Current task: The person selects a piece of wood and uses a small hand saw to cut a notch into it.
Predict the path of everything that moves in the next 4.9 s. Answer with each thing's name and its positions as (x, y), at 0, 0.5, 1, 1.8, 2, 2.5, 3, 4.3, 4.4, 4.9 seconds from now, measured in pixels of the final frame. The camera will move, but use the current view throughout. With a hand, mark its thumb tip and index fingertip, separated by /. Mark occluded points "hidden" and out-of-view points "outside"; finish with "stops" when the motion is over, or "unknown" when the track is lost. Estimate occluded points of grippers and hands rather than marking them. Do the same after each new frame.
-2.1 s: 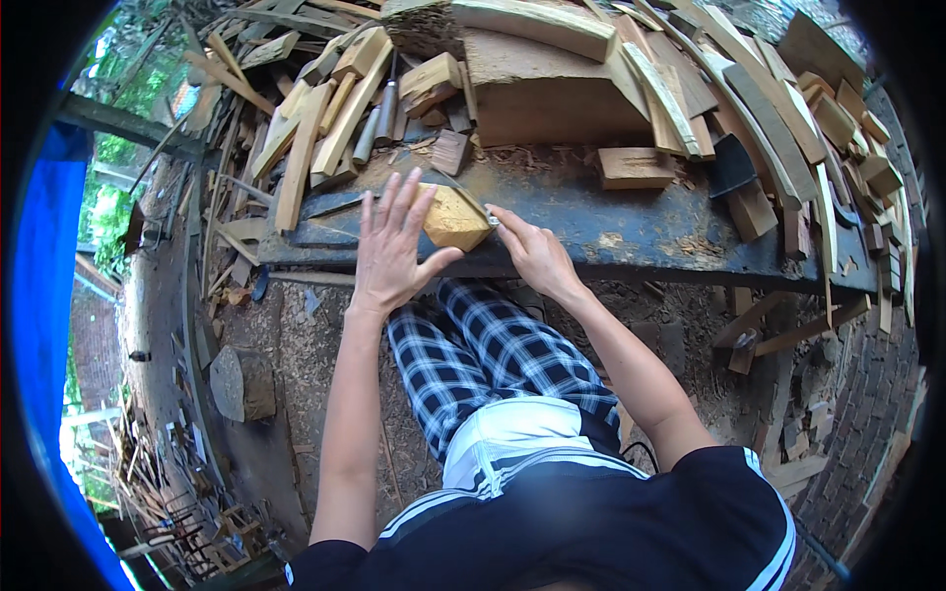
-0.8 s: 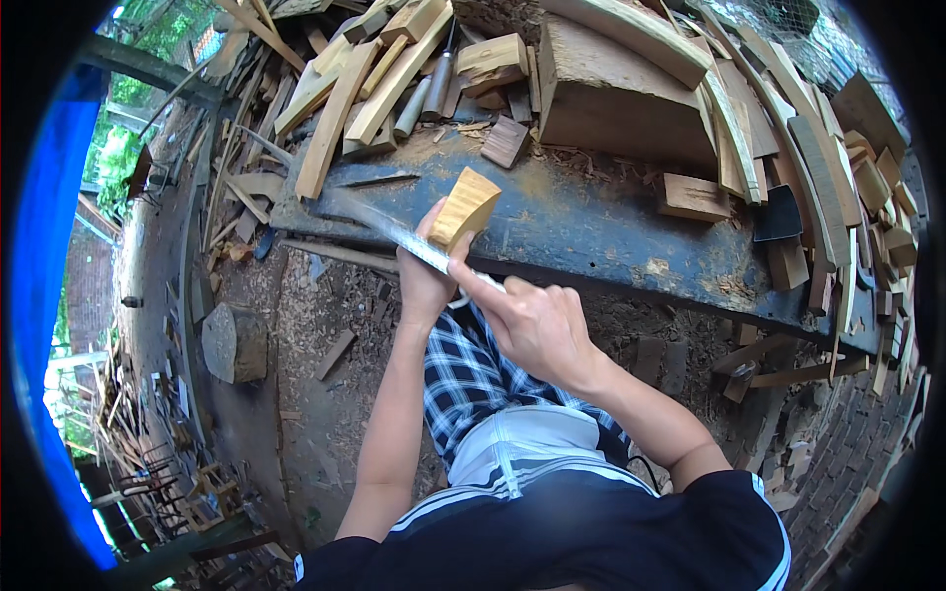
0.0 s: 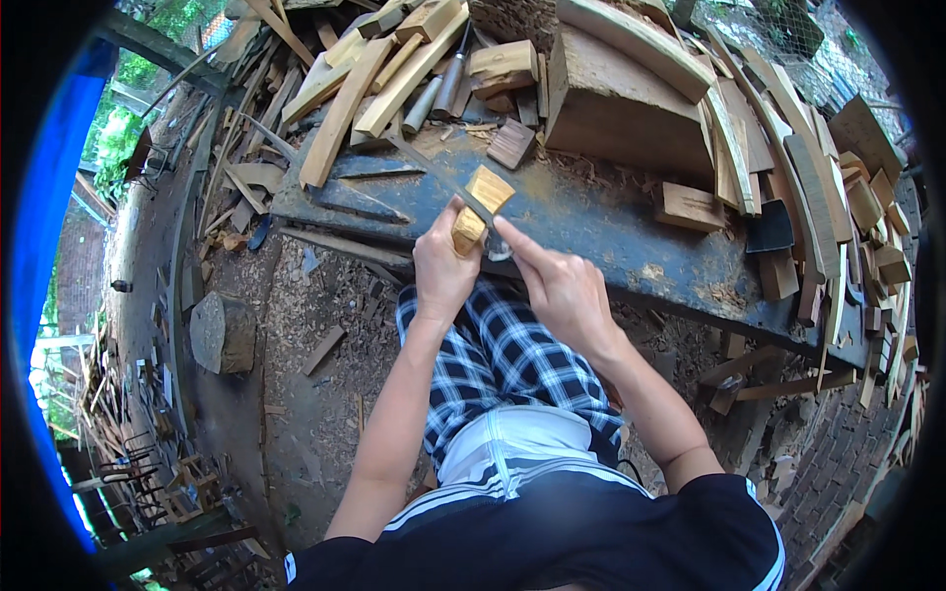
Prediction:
flat metal hand file: (466, 198) (491, 176) (479, 192) (473, 196) (446, 195) (489, 173) (490, 169) (471, 194) (445, 201) (470, 184)
right hand: (521, 251)/(504, 215) (525, 230)/(512, 193) (519, 245)/(502, 207) (514, 246)/(498, 208) (505, 251)/(487, 212) (522, 224)/(507, 192) (520, 224)/(508, 190) (505, 239)/(488, 201) (504, 258)/(485, 219) (516, 241)/(499, 202)

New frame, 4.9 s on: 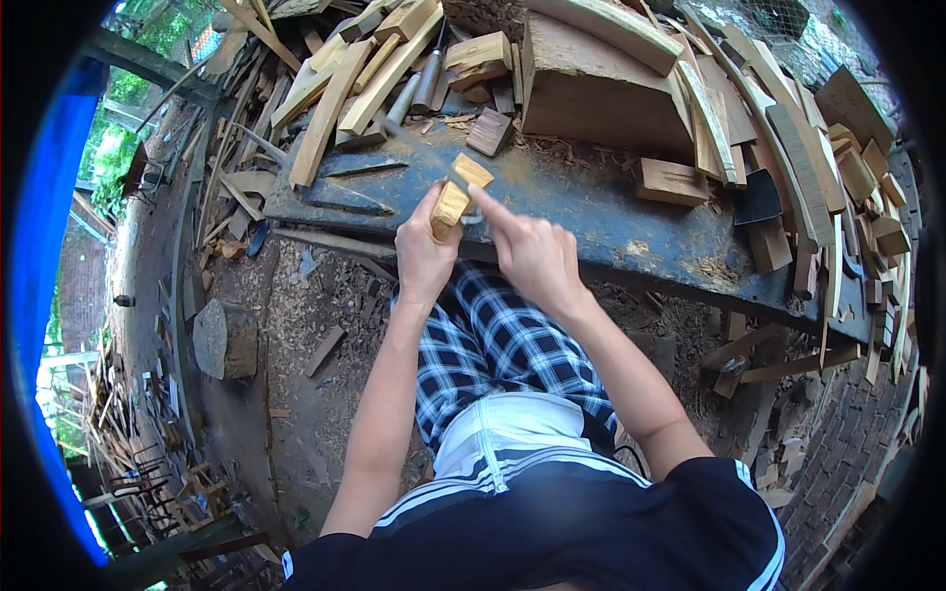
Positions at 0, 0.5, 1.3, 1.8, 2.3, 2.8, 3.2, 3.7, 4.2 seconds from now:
flat metal hand file: (451, 173) (472, 159) (459, 163) (422, 196) (463, 161) (501, 179) (503, 171) (466, 157) (466, 168)
left hand: (462, 219)/(444, 182) (463, 219)/(441, 185) (459, 214)/(436, 184) (461, 219)/(440, 191) (461, 215)/(438, 184) (460, 218)/(448, 190) (501, 211)/(435, 160) (495, 205)/(444, 166) (497, 202)/(444, 166)
right hand: (498, 225)/(480, 189) (503, 209)/(491, 175) (493, 217)/(478, 181) (487, 248)/(464, 211) (508, 219)/(492, 187) (530, 213)/(519, 185) (534, 218)/(524, 185) (515, 217)/(494, 182) (518, 220)/(499, 186)

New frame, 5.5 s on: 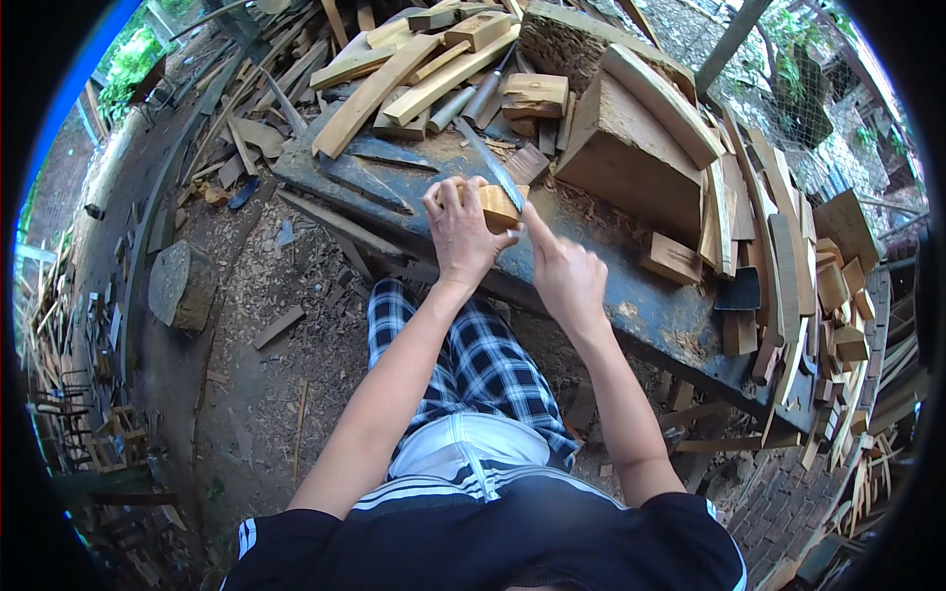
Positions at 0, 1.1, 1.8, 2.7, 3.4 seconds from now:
flat metal hand file: (504, 180) (524, 187) (497, 187) (503, 170) (502, 186)

